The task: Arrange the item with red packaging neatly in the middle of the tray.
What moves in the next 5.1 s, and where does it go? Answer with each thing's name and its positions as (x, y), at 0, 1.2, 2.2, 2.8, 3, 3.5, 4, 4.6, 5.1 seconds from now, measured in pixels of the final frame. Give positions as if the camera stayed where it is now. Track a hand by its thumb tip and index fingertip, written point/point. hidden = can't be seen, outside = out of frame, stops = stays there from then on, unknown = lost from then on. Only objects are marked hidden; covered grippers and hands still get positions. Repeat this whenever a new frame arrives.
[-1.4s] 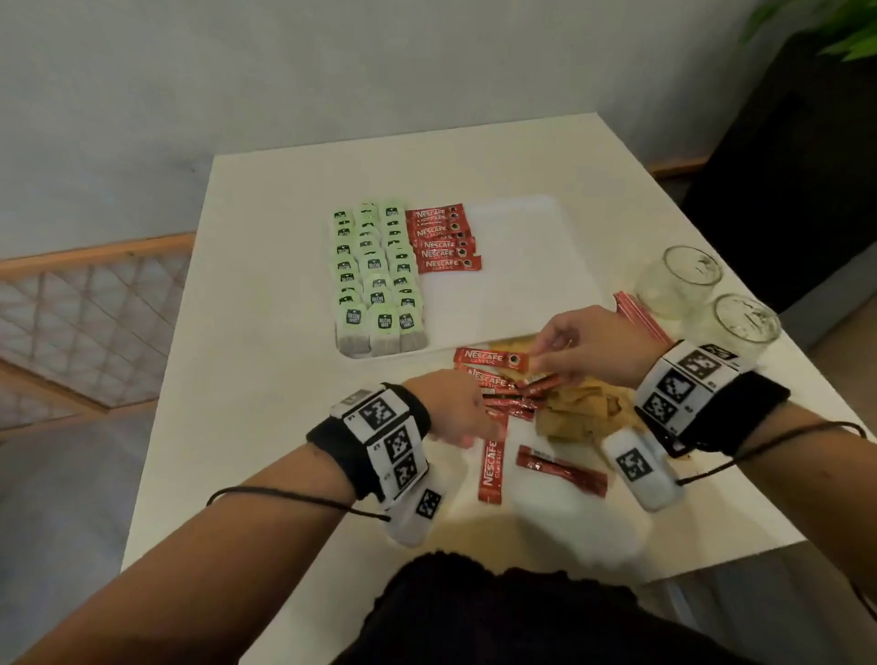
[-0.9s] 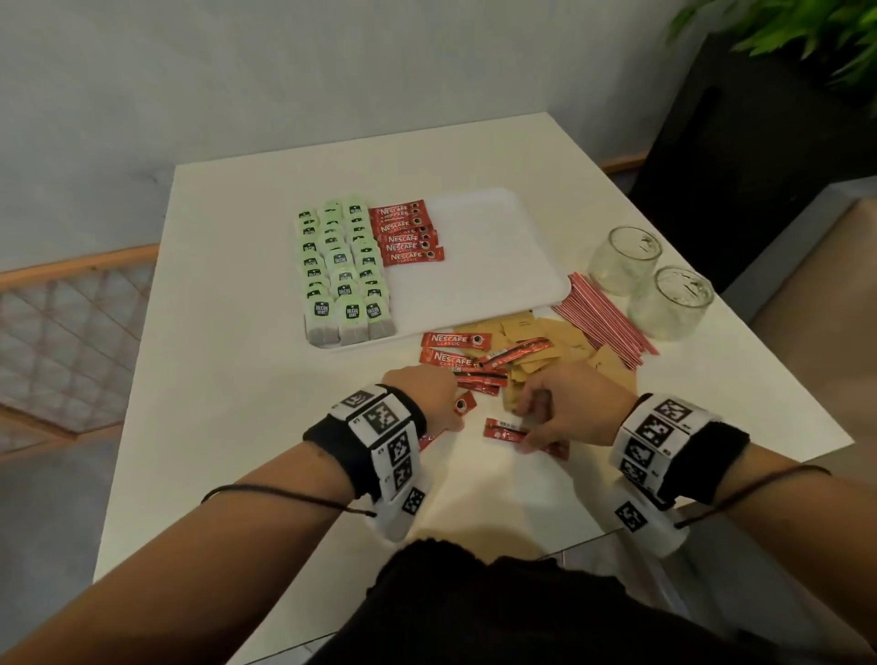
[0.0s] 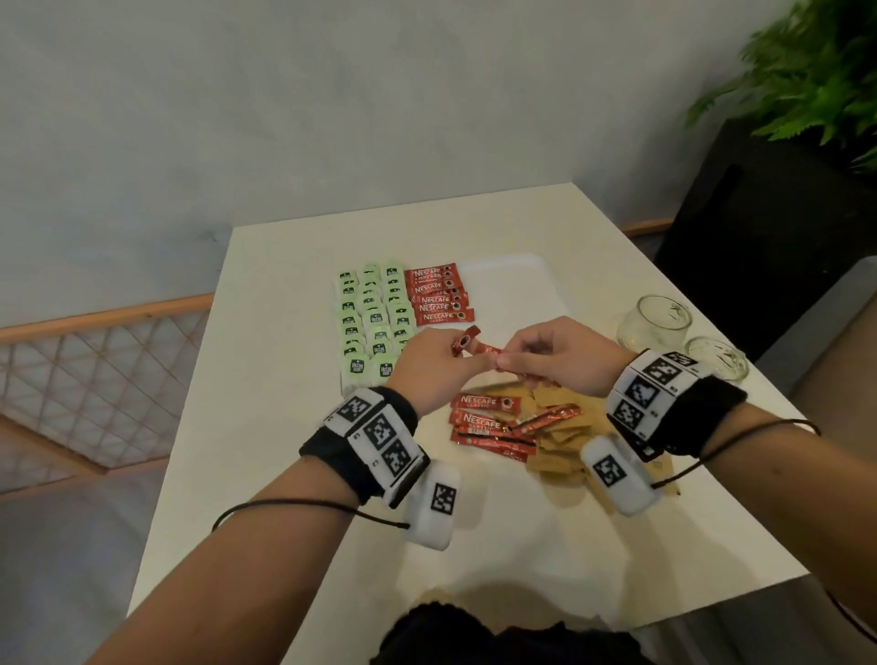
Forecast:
red Nescafe sachet: (465, 340) (383, 280) (458, 299) (454, 290) (463, 325) (450, 337) (448, 329) stops
red Nescafe sachet: (489, 352) (445, 326) (446, 319) stops
red Nescafe sachet: (486, 403) (486, 403) (486, 403) (486, 403) (486, 403) (486, 403) (486, 403) (504, 403) (502, 432)
red Nescafe sachet: (482, 421) (482, 421) (482, 421) (482, 421) (482, 421) (482, 421) (482, 421) (482, 421) (504, 439)
left hand: (499, 351)/(480, 365) (381, 268)/(383, 271) (444, 301)/(450, 301) (423, 285)/(427, 286) (399, 281)/(408, 281) (403, 288)/(409, 293) (435, 297)/(437, 297) (500, 459)/(504, 392) (500, 449)/(488, 422)
right hand: (498, 361)/(502, 372) (463, 319)/(479, 308) (481, 287)/(480, 296) (480, 284)/(479, 290) (488, 315)/(488, 320) (469, 323)/(486, 317) (479, 301)/(496, 296) (552, 438)/(539, 407) (558, 437)/(549, 420)

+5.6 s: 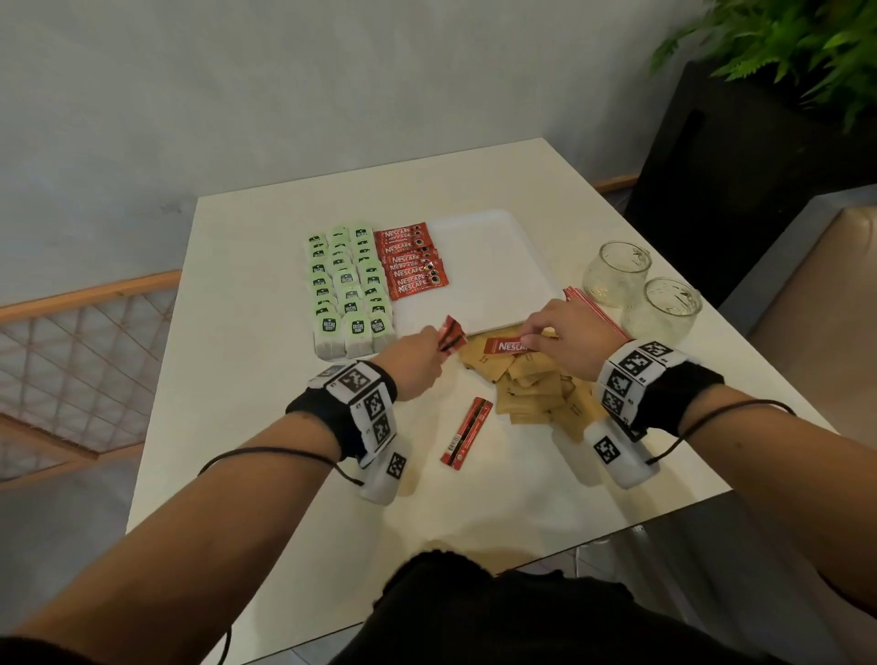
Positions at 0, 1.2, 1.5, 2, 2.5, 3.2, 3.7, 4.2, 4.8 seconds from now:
red Nescafe sachet: (510, 346) (449, 302) (431, 304) (422, 295) hidden hidden hidden (413, 277) (413, 277)
red Nescafe sachet: (451, 333) (350, 247) (342, 241) (353, 255) (404, 263) (412, 278) (415, 271) (423, 298) (416, 287)
red Nescafe sachet: (451, 337) (352, 253) (343, 249) (353, 262) (398, 267) (373, 270) (358, 257) (351, 254) (391, 286)
red Nescafe sachet: (449, 341) (351, 256) (341, 252) (350, 273) hidden hidden hidden hidden hidden
left hand: (440, 354)/(431, 353) (368, 239)/(363, 265) (360, 245)/(355, 253) (370, 256)/(372, 265) (429, 284)/(416, 284) (399, 275)/(400, 283) (375, 253)/(382, 268) (366, 252)/(373, 261) (408, 292)/(406, 301)
right hand: (523, 338)/(518, 342) (469, 290)/(473, 291) (447, 293)/(463, 280) (435, 281)/(459, 269) (419, 257)/(421, 278) (427, 284)/(436, 266) (448, 264)/(441, 261) (449, 295)/(460, 282) (426, 257)/(433, 267)

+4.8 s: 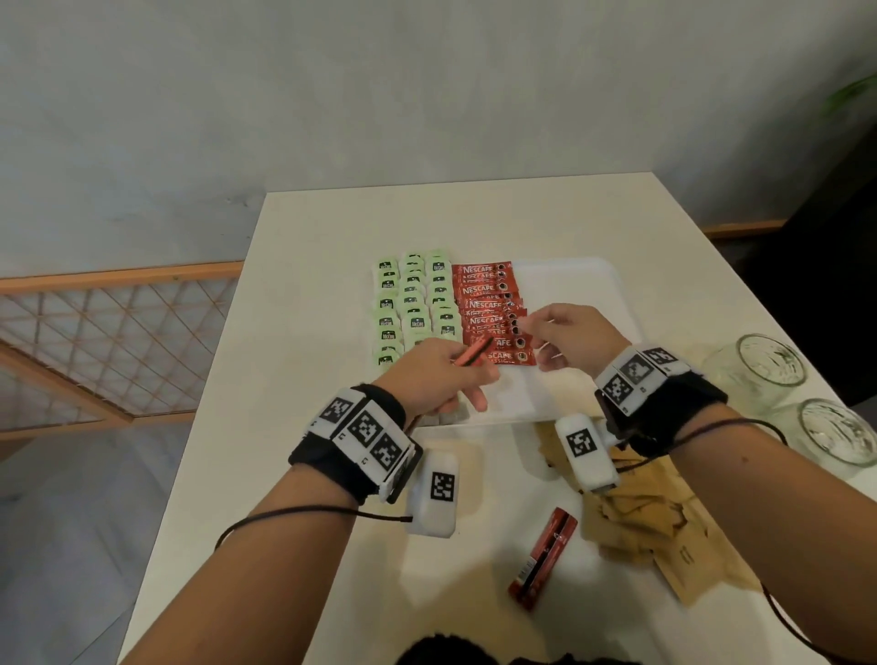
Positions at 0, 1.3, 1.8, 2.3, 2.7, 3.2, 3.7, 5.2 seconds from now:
red Nescafe sachet: (473, 351) (512, 352) (505, 372) stops
red Nescafe sachet: hidden hidden hidden hidden (508, 397) (528, 365) (511, 392) (516, 396)
red Nescafe sachet: (543, 558) (543, 558) (543, 558) (543, 558) (543, 558) (543, 558) (543, 558) (558, 524)
left hand: (497, 368)/(490, 374) (482, 322)/(476, 332) (424, 306)/(444, 310) (441, 260)/(481, 315) (526, 294)/(547, 343) (490, 341)/(498, 338) (467, 320)/(473, 317) (545, 503)/(546, 504)
right hand: (518, 321)/(523, 330) (547, 349)/(540, 349) (530, 368)/(552, 356) (520, 332)/(541, 347) (519, 360)/(529, 375) (564, 354)/(557, 352) (536, 379)/(554, 366) (549, 505)/(558, 524)

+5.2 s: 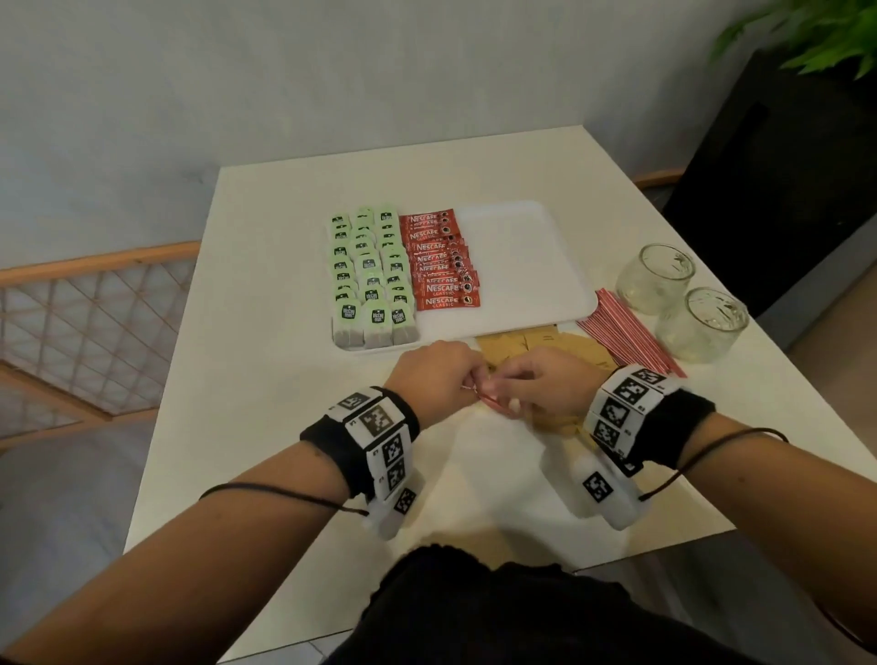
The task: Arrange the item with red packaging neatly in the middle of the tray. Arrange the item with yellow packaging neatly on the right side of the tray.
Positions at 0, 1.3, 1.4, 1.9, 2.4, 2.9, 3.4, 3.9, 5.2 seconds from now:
red Nescafe sachet: (491, 398) (454, 312) (456, 306) (464, 316) stops
left hand: (482, 389)/(484, 390) (422, 290)/(398, 255) (442, 298)/(414, 255) (471, 300)/(452, 262) (467, 297)/(444, 259) (477, 284)/(447, 249) (515, 353)/(517, 352) (521, 381)/(492, 336) (503, 370)/(493, 346)
right hand: (484, 386)/(494, 403) (472, 301)/(483, 302) (472, 296)/(485, 296) (491, 255)/(487, 259) (464, 228)/(447, 215) (470, 227)/(462, 204) (546, 355)/(541, 340) (552, 393)/(585, 352) (568, 342)/(563, 311)

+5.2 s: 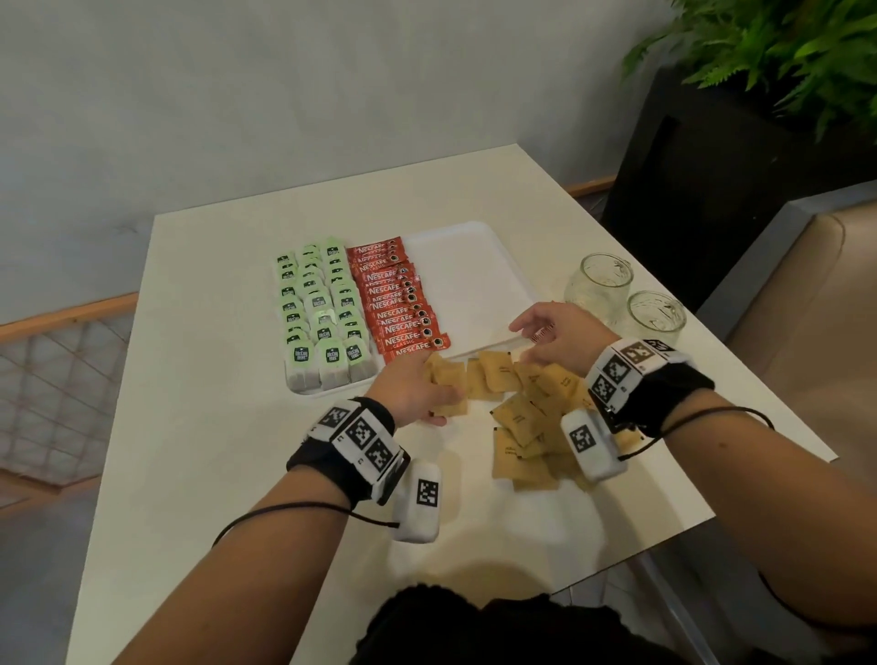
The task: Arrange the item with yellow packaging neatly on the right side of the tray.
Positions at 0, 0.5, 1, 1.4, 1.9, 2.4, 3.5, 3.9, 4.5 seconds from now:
yellow-brown sugar packet: (528, 373) (506, 360) (463, 293) (459, 253) (431, 246) (420, 246) stops
yellow-brown sugar packet: (447, 384) (438, 376) (429, 303) (394, 279) (376, 258) (369, 261) (443, 261) (458, 238) (446, 250)
yellow-brown sugar packet: (448, 388) (439, 380) (432, 306) (398, 280) (379, 259) (371, 261) (397, 279) (382, 261) (376, 263)
yellow-brown sugar packet: (445, 380) (434, 372) (424, 300) (388, 273) (371, 253) (364, 255) (389, 276) (377, 258) (370, 260)
left hand: (463, 396)/(451, 372) (454, 386)/(443, 365) (447, 300)/(444, 295) (396, 261)/(399, 264) (372, 247)/(377, 248) (369, 259)/(368, 241) (395, 283)/(394, 262) (382, 262)/(384, 251) (368, 258)/(365, 252)
right hand: (523, 360)/(514, 330) (496, 383)/(508, 368) (461, 290)/(467, 293) (468, 256)/(472, 254) (432, 247)/(449, 245) (426, 246)/(436, 248) (446, 259)/(448, 258) (461, 235)/(466, 238) (449, 245)/(466, 249)

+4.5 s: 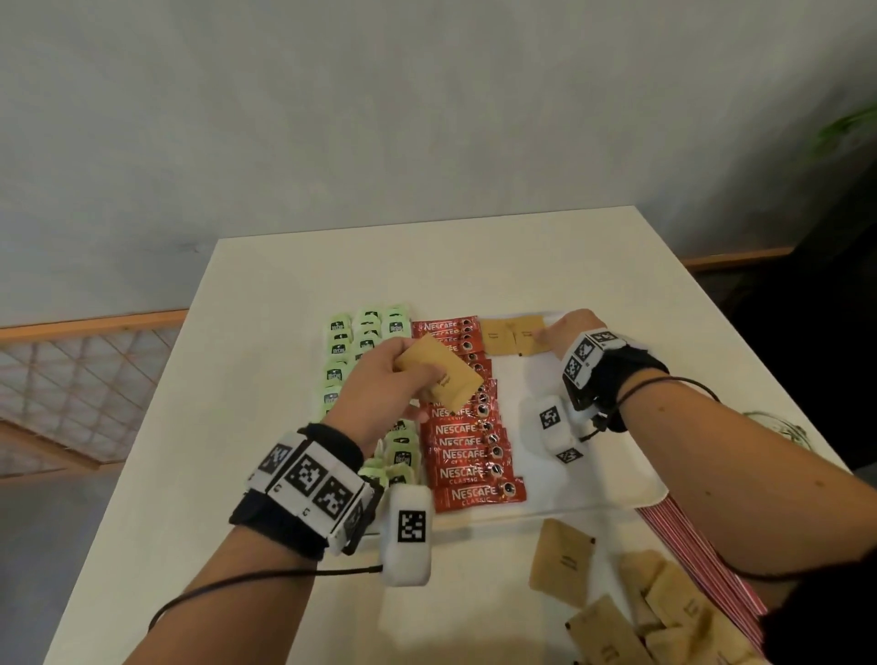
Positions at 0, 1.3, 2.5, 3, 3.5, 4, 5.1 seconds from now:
yellow-brown sugar packet: (447, 372) (532, 373) (514, 389) (516, 354) (521, 352) hidden (529, 402)
yellow-brown sugar packet: (440, 366) (449, 371) (509, 364) (550, 351) (535, 345) hidden (563, 398)
left hand: (437, 366)/(434, 353) (449, 379)/(440, 369) (500, 375)/(502, 359) (493, 354)/(489, 340) (491, 338)/(490, 354) (582, 420)/(573, 370) (594, 664)/(569, 588)
right hand: (536, 334)/(557, 341) (539, 371)/(545, 373) (522, 369)/(525, 372) (558, 346)/(562, 352) (544, 347)/(552, 338) (616, 372)/(625, 362) outside/(667, 640)

